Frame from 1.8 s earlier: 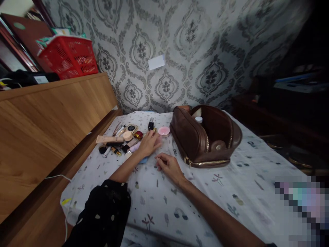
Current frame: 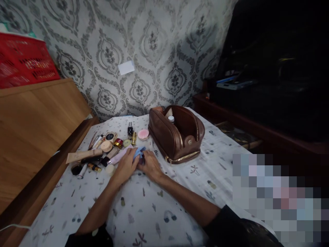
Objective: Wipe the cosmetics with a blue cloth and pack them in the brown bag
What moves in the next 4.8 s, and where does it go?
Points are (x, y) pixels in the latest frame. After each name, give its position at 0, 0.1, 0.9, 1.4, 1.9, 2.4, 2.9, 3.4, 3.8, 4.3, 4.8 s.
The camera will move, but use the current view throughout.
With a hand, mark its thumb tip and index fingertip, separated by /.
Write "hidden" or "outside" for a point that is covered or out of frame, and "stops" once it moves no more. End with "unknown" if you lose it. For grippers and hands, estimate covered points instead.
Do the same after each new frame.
blue cloth: (138, 153) (140, 152) (139, 160) (129, 166) (127, 170) (156, 167) (168, 168) (181, 176) (168, 169) (164, 168) (176, 178)
left hand: (137, 155)/(140, 150) (138, 155)/(140, 150) (138, 156)/(140, 154) (137, 151)/(139, 154) (131, 149)/(135, 152) (139, 155)/(138, 146) (140, 156)/(141, 150) (142, 157)/(141, 152) (145, 158)/(142, 150) (141, 157)/(140, 147) (144, 159)/(141, 149)
right hand: (137, 162)/(139, 156) (136, 163)/(138, 157) (138, 168)/(141, 157) (136, 167)/(139, 157) (137, 165)/(137, 153) (145, 158)/(144, 153) (141, 158)/(147, 155) (143, 159)/(142, 155) (143, 156)/(146, 150) (144, 152)/(144, 148) (146, 155)/(144, 151)

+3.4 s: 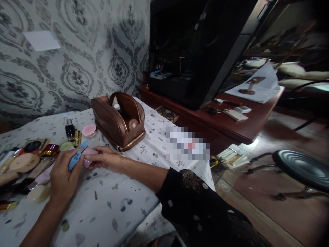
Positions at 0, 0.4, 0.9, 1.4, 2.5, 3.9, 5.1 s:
blue cloth: (77, 156) (76, 156) (75, 156) (72, 158) (76, 156) (57, 167) (67, 165)
rounded pink cosmetic container: (89, 156) (89, 155) (88, 155) (88, 155) (89, 155) (91, 150) (93, 150)
left hand: (82, 156)/(82, 150) (89, 155)/(87, 148) (84, 156)/(82, 146) (86, 158)/(82, 147) (93, 160)/(86, 145) (77, 153)/(77, 147) (83, 156)/(86, 150)
right hand: (82, 158)/(85, 153) (84, 154)/(90, 146) (86, 149)/(87, 144) (85, 151)/(87, 148) (89, 143)/(86, 152) (82, 159)/(89, 141) (84, 156)/(89, 150)

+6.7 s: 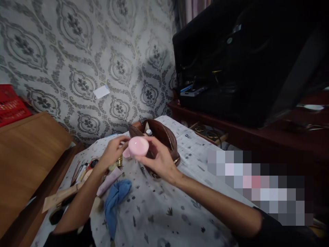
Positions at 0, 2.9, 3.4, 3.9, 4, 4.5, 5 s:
rounded pink cosmetic container: (137, 146) (151, 144) (149, 143) hidden hidden hidden hidden
brown leather makeup bag: (156, 141) (157, 152) stops
left hand: (128, 144)/(133, 141) (146, 141)/(148, 142) (146, 138)/(147, 136) (148, 131)/(149, 127) stops
right hand: (134, 157)/(139, 141) (151, 133)/(150, 129) (152, 133)/(151, 130) (154, 132)/(153, 129) (155, 132)/(153, 129) (154, 132)/(152, 129) (152, 133)/(149, 130)

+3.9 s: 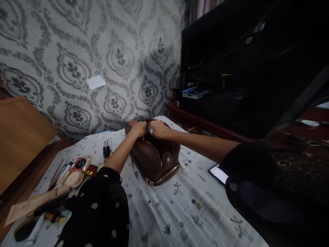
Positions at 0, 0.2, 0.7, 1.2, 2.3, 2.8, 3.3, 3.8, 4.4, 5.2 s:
right hand: (153, 133)/(151, 130) (154, 134)/(152, 130) (153, 133)/(151, 130) (151, 134)/(147, 131) (151, 130)/(148, 125) (151, 130)/(147, 124) (151, 130)/(149, 125) (151, 133)/(148, 126) (151, 130)/(146, 125) (149, 135)/(150, 127)

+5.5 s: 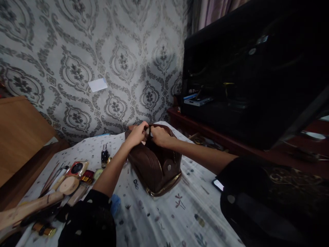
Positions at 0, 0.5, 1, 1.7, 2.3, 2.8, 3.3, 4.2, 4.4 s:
left hand: (143, 134)/(150, 128) (144, 132)/(149, 133) (147, 129)/(149, 134) (147, 131)/(151, 129) (145, 130)/(148, 127) (144, 127)/(147, 126) (141, 126)/(146, 126) (144, 124)/(144, 126) (143, 127)/(148, 127)
right hand: (154, 138)/(151, 132) (156, 141)/(152, 132) (157, 142)/(151, 136) (155, 138)/(151, 134) (154, 139)/(148, 136) (150, 138)/(148, 131) (146, 139)/(145, 129) (149, 139)/(149, 138) (149, 139)/(149, 137)

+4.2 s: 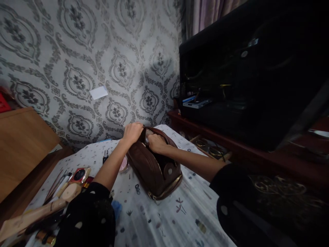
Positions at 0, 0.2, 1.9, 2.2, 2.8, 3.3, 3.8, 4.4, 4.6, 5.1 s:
brown leather makeup bag: (155, 166) (155, 166) (154, 165) (155, 164) (154, 164) (154, 164) (154, 164) (148, 166) (148, 165) (151, 159)
left hand: (143, 129)/(143, 130) (142, 132)/(147, 132) (140, 149)/(142, 146) (141, 147)/(142, 143) (142, 156)/(147, 149) (144, 155)/(147, 150) (147, 149)/(145, 145) (123, 163)/(125, 150) (125, 166)/(120, 154) (126, 169)/(122, 155)
right hand: (148, 143)/(148, 142) (148, 143)/(148, 141) (151, 141)/(148, 138) (152, 142)/(149, 135) (150, 142)/(148, 136) (150, 145)/(147, 137) (151, 144)/(148, 137) (143, 169)/(149, 161) (146, 179)/(148, 158) (148, 193)/(142, 175)

